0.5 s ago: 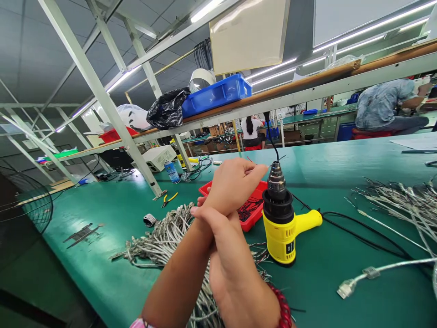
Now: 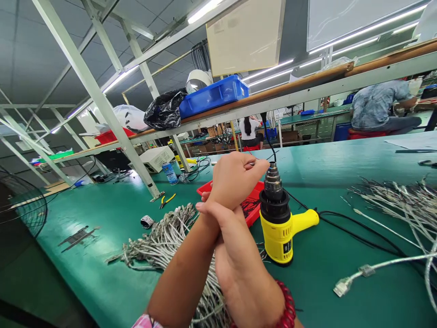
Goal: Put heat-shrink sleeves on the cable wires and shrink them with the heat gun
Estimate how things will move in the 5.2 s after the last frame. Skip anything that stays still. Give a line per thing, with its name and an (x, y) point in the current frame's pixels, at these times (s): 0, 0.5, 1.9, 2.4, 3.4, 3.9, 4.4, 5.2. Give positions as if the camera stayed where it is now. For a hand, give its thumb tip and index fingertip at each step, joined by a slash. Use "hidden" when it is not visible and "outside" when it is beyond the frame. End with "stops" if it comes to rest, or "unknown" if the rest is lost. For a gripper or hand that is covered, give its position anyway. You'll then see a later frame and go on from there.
grey braided cable with wire ends: (254, 164) (254, 164) (242, 173) (242, 172) (256, 164) (249, 167) (237, 175) (253, 163)
left hand: (260, 163)/(243, 174) (264, 165)/(246, 172) (253, 171)/(234, 179) (251, 172)/(230, 180) (264, 164)/(246, 171) (259, 168)/(240, 175) (235, 177)/(217, 191) (250, 162)/(236, 175)
right hand: (199, 203)/(214, 187) (206, 202)/(215, 188) (190, 216)/(200, 194) (188, 218)/(197, 199) (213, 198)/(220, 191) (204, 205)/(212, 193) (173, 233)/(185, 211) (203, 202)/(210, 195)

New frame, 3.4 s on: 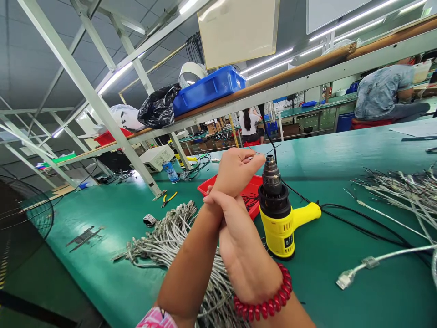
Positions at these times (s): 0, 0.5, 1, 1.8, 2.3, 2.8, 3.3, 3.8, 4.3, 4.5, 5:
grey braided cable with wire ends: (251, 159) (245, 162) (231, 172) (249, 158) (258, 160) (251, 164) (244, 169) (246, 153) (259, 155) (257, 157) (239, 167)
left hand: (260, 159)/(242, 167) (255, 163)/(235, 171) (230, 173)/(210, 188) (246, 156)/(232, 171) (254, 157)/(241, 168) (247, 161)/(233, 173) (239, 167)/(222, 182) (244, 157)/(242, 164) (258, 159)/(252, 172) (255, 161)/(251, 173) (235, 170)/(233, 179)
right hand: (207, 196)/(216, 188) (197, 203)/(207, 191) (165, 234)/(179, 211) (196, 201)/(205, 193) (213, 192)/(218, 178) (206, 196)/(212, 185) (186, 211)/(195, 199) (187, 197)/(185, 188) (199, 191)/(195, 182) (195, 193)/(193, 183) (170, 213)/(171, 201)

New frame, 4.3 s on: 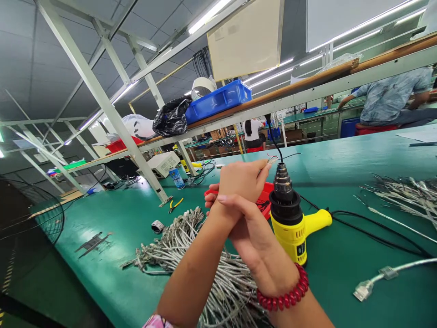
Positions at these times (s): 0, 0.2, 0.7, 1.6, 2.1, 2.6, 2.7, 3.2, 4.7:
grey braided cable with wire ends: (271, 161) (269, 164) (252, 173) (204, 198) (218, 211) (210, 189) (213, 187) (212, 192) (213, 191)
left hand: (270, 166)/(265, 178) (268, 167)/(263, 179) (249, 176)/(246, 185) (198, 196)/(195, 221) (220, 229)/(212, 238) (210, 191)/(218, 195) (208, 191)/(218, 191) (200, 201)/(218, 184) (201, 195)/(216, 180)
right hand: (220, 196)/(213, 188) (217, 198)/(211, 189) (195, 217)/(191, 205) (194, 200)/(195, 209) (227, 179)/(226, 191) (236, 173)/(235, 177) (240, 173)/(234, 176) (249, 179)/(243, 174) (257, 185)/(246, 177)

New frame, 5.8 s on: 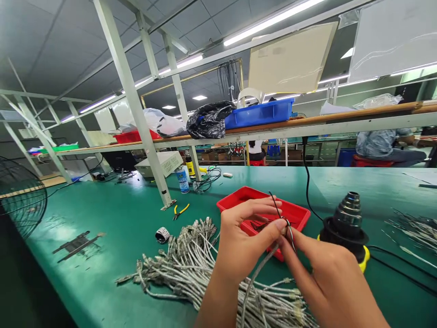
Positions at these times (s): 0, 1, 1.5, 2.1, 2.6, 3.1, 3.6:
grey braided cable with wire ends: (268, 256) (298, 238) (298, 233) (305, 235) (277, 260) (281, 293) (270, 291)
left hand: (285, 221)/(285, 215) (315, 241)/(301, 240) (305, 232)/(301, 254) (308, 234)/(303, 256) (295, 233)/(287, 253) (323, 279)/(302, 300) (310, 282)/(292, 289)
right hand: (281, 241)/(279, 251) (299, 244)/(307, 267) (306, 246)/(304, 254) (303, 244)/(311, 255) (321, 242)/(303, 238) (323, 247)/(324, 259) (345, 240)/(312, 257)

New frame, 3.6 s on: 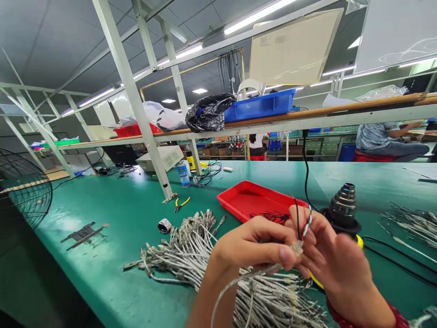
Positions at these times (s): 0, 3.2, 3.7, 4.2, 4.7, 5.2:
grey braided cable with wire ends: hidden (240, 272) (232, 237) (246, 258) (282, 316) outside
left hand: (300, 261)/(284, 270) (221, 271)/(226, 255) (226, 241)/(223, 234) (241, 256)/(236, 254) (279, 321)/outside outside

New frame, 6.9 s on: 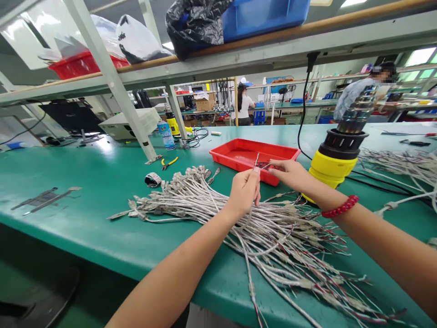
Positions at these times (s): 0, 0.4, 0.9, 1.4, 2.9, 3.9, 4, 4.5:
grey braided cable with wire ends: (255, 179) (268, 187) (285, 211) (283, 210) (281, 207) (282, 211) stops
small black heat-shrink sleeve: (265, 167) (301, 201) (311, 208) (313, 198) (320, 198) stops
left hand: (263, 165)/(255, 187) (276, 179)/(281, 194) (303, 206)/(282, 222) (296, 203)/(291, 227) (294, 200)/(295, 225) (298, 202)/(298, 227) stops
right hand: (268, 169)/(262, 167) (309, 204)/(309, 198) (319, 206)/(323, 198) (323, 196)/(325, 193) (328, 193)/(331, 190) stops

